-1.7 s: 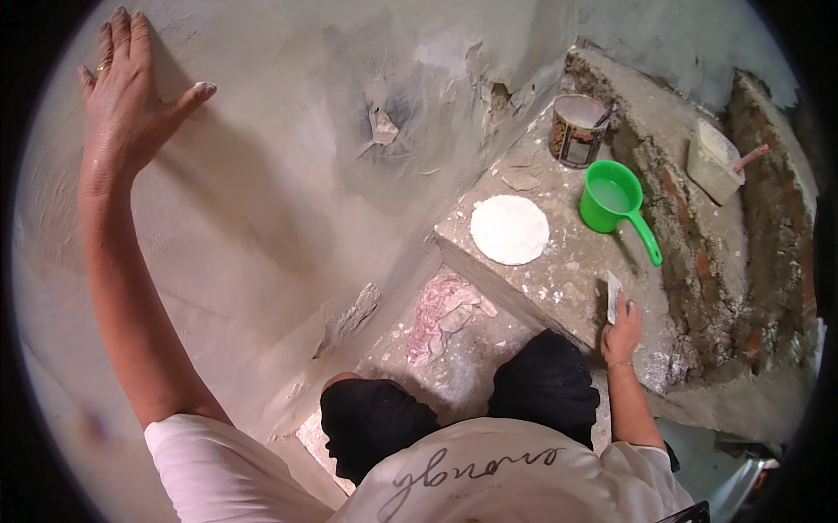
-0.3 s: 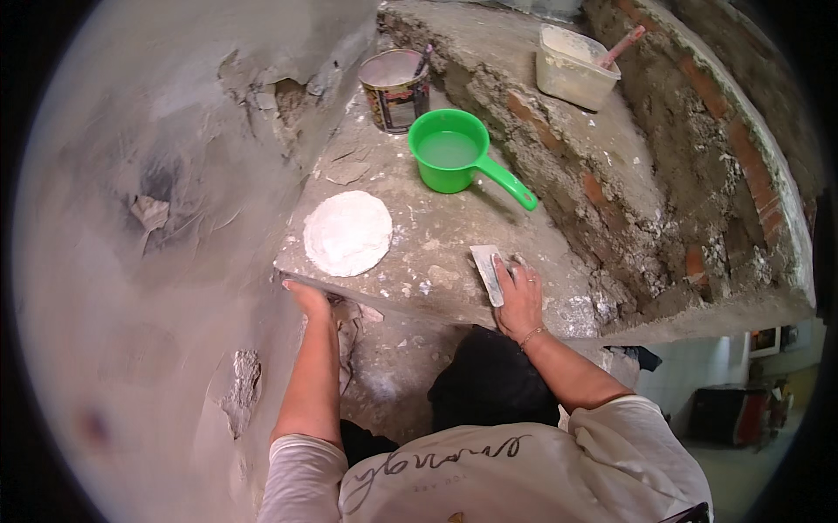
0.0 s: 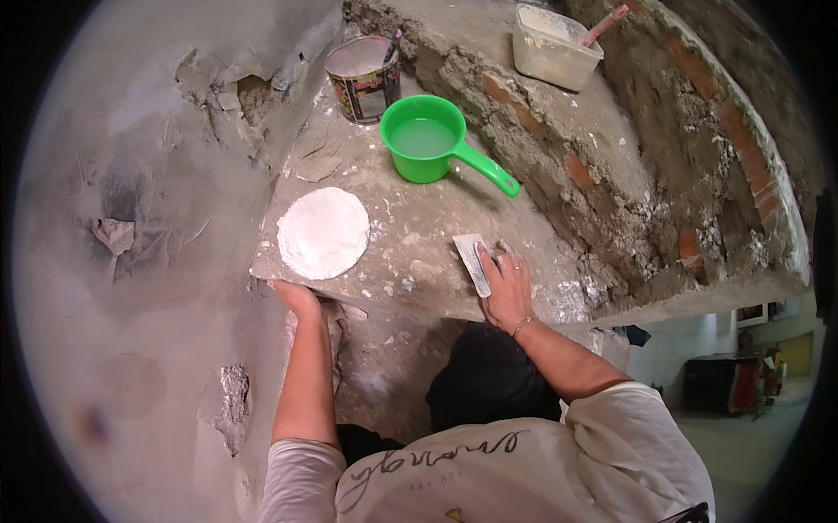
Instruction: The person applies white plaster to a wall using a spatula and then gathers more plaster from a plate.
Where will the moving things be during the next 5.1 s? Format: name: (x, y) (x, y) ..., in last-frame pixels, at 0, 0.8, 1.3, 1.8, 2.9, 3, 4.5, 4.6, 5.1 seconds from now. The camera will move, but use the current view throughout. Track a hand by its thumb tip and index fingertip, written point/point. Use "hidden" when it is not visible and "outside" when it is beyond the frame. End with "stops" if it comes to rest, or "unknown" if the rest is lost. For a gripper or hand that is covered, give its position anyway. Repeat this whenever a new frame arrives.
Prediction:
flat plaster-covered metal scraper: (471, 264) (517, 257) (526, 261) (519, 269) (515, 281) (515, 280) (389, 224) (390, 223) (386, 210)
left hand: (268, 278)/(280, 266) (362, 301)/(277, 276) (360, 309)/(278, 281) (364, 308)/(279, 287) (362, 317)/(276, 292) (362, 317)/(277, 292) (327, 281)/(288, 257) (337, 288)/(284, 256) (343, 286)/(282, 249)
right hand: (486, 289)/(480, 248) (530, 281)/(520, 241) (521, 278)/(533, 245) (524, 289)/(527, 247) (523, 301)/(521, 255) (523, 301)/(522, 255) (387, 221)/(393, 214) (387, 221)/(392, 214) (382, 208)/(388, 198)

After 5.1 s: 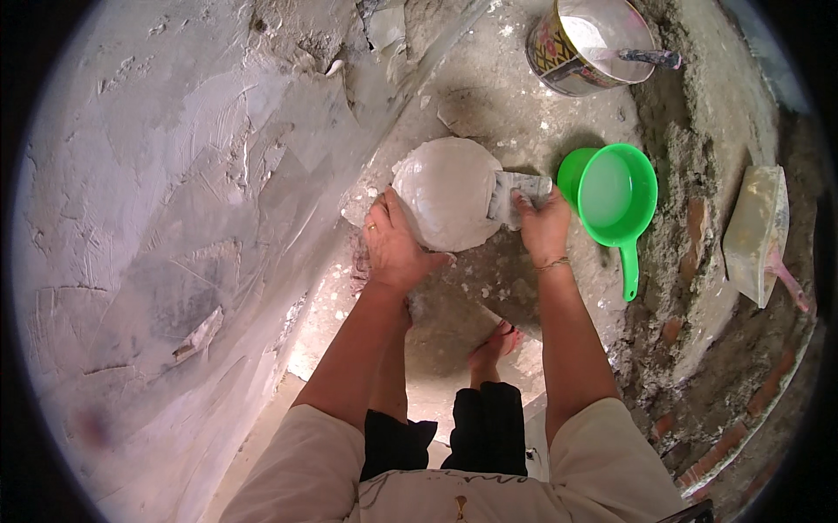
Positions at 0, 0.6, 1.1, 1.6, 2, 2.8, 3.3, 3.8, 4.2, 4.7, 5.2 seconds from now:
flat plaster-covered metal scraper: (519, 196) (508, 180) (496, 164) (485, 155) (463, 163) (477, 124) (456, 132) (462, 165) (442, 187) (461, 196) (498, 187)
left hand: (442, 260)/(385, 188) (443, 251)/(388, 184) (441, 251)/(384, 185) (439, 254)/(382, 186) (441, 253)/(384, 186) (440, 252)/(387, 185) (441, 251)/(383, 186) (438, 254)/(382, 188) (425, 244)/(380, 185) (437, 248)/(382, 186) (439, 252)/(384, 187)
right hand: (517, 194)/(527, 182) (505, 177)/(517, 162) (490, 170)/(502, 151) (479, 162)/(488, 142) (464, 166)/(465, 157) (482, 130)/(493, 118) (469, 131)/(470, 121) (468, 169)/(463, 169) (429, 226)/(428, 218) (455, 220)/(449, 207) (504, 200)/(499, 190)

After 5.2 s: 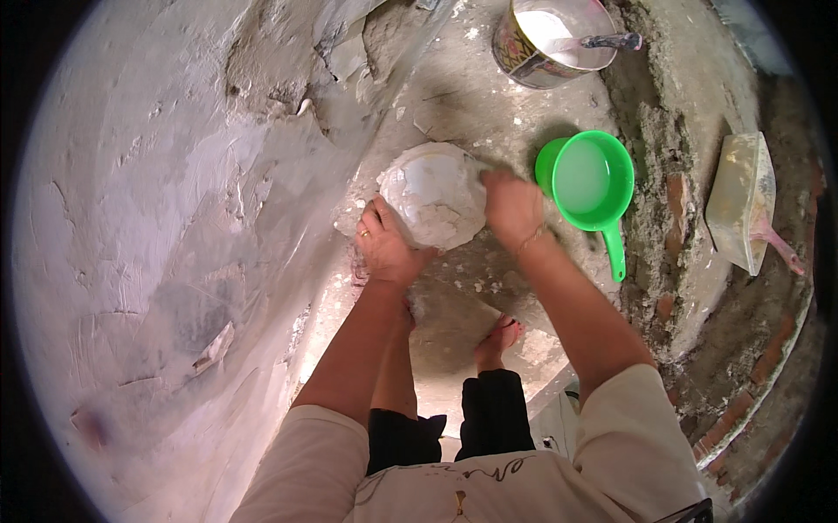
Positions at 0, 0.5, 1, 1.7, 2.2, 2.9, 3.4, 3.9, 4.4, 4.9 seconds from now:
flat plaster-covered metal scraper: (479, 186) (461, 192) (484, 166) (497, 205) (497, 212) (482, 225) (485, 196) (493, 187) (469, 175) (460, 147)
right hand: (487, 198)/(481, 188) (475, 224)/(468, 204) (485, 177)/(499, 180) (494, 217)/(498, 216) (486, 215)/(486, 222) (472, 234)/(474, 248) (477, 203)/(481, 210) (484, 200)/(494, 202) (467, 182)/(485, 181) (458, 163)/(486, 149)

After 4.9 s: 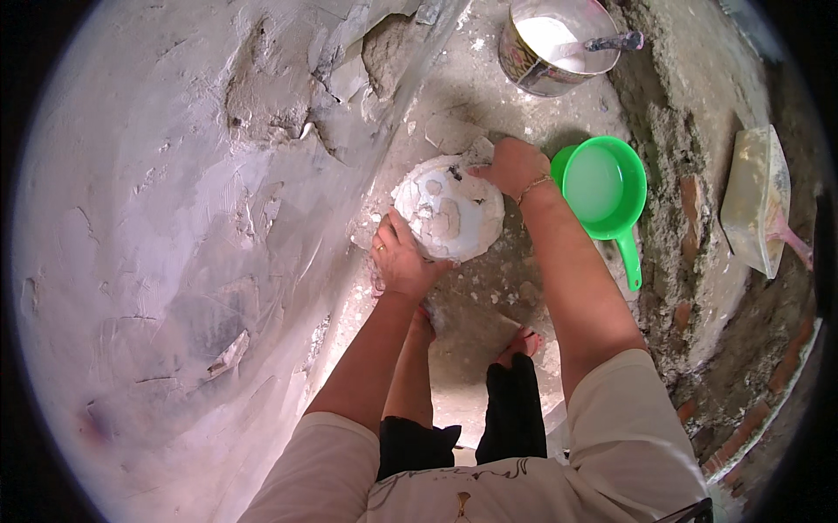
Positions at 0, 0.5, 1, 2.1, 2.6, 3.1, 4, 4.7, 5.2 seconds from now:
flat plaster-covered metal scraper: (473, 158) (436, 141) (411, 154) (452, 212) (528, 233) (530, 242) (515, 254) (506, 269) (491, 272)
round white plaster plate: (448, 209) (446, 208) (445, 212) (451, 206) (464, 212) (462, 212) (468, 218) stops
left hand: (447, 265)/(389, 211) (448, 266)/(388, 210) (450, 266)/(391, 211) (458, 265)/(394, 219) (451, 248)/(398, 219) (445, 274)/(401, 208) stops
right hand: (471, 175)/(499, 160) (436, 150)/(438, 119) (414, 164)/(412, 135) (459, 209)/(455, 204) (529, 235)/(533, 226) (531, 242)/(536, 239) (504, 258)/(512, 254) (504, 272)/(511, 269) (490, 272)/(499, 271)

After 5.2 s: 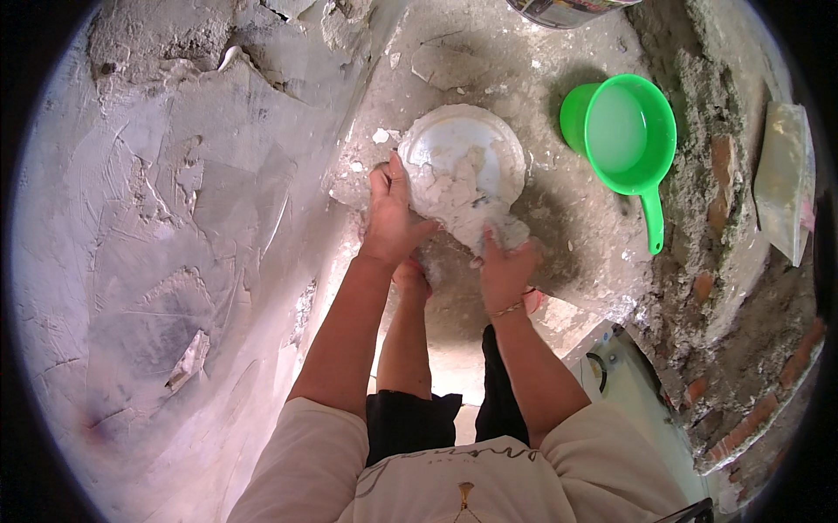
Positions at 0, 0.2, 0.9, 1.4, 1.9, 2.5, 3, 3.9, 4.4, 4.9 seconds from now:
flat plaster-covered metal scraper: (491, 224) (488, 223) (500, 225) (513, 219) (503, 226) (488, 229) (478, 222) (516, 187) (516, 200) (523, 203)
round white plaster plate: (461, 165) (462, 164) (461, 161) (461, 163) (462, 165) (461, 166) (462, 166) (474, 165) (480, 165) (481, 165)
left hand: (434, 227)/(390, 151) (434, 226)/(389, 151) (436, 221)/(388, 149) (438, 219)/(388, 151) (440, 220)/(388, 152) (434, 212)/(387, 150) (433, 207)/(390, 150) (440, 201)/(431, 162) (444, 204)/(431, 174) (435, 190)/(399, 167)
right hand: (490, 224)/(500, 222) (487, 223)/(500, 221) (496, 223)/(510, 219) (505, 221)/(516, 217) (497, 226)/(506, 222) (487, 239)/(490, 235) (467, 232)/(472, 227) (497, 203)/(504, 196) (500, 212)/(516, 204) (596, 221)/(583, 211)

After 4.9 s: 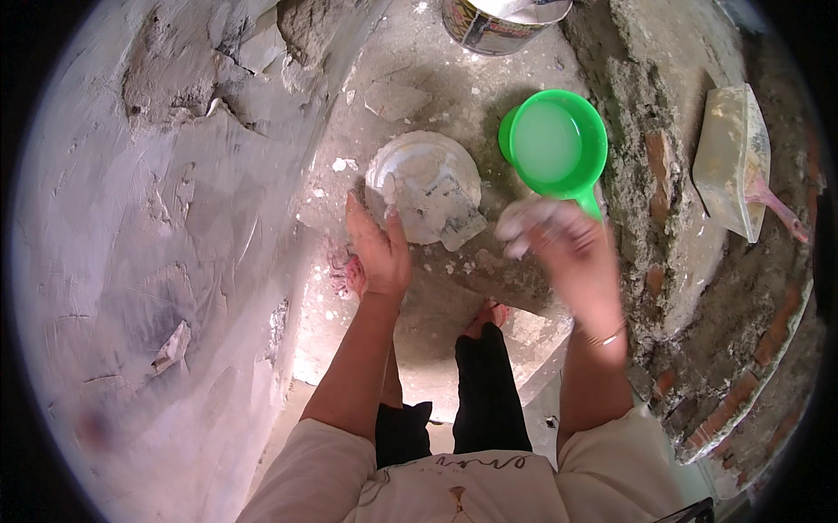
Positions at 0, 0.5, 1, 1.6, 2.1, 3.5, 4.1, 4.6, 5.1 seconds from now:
flat plaster-covered metal scraper: (453, 217) (453, 217) (453, 217) (453, 217) (453, 217) (453, 217) (455, 216) (461, 205) (450, 189)
left hand: (385, 213)/(354, 193) (387, 209)/(397, 197) (403, 204)/(423, 198) (414, 203)/(430, 203) (393, 205)/(404, 206) (415, 193)/(438, 205) (392, 223)/(379, 193) (386, 237)/(350, 200) (400, 266)/(338, 212)
right hand: (517, 224)/(510, 218) (530, 134)/(520, 138) (404, 219)/(404, 204) (415, 214)/(405, 224) (422, 225)/(423, 220) (415, 220)/(418, 210) (449, 246)/(483, 219) (457, 234)/(482, 223) (449, 208)/(446, 194)

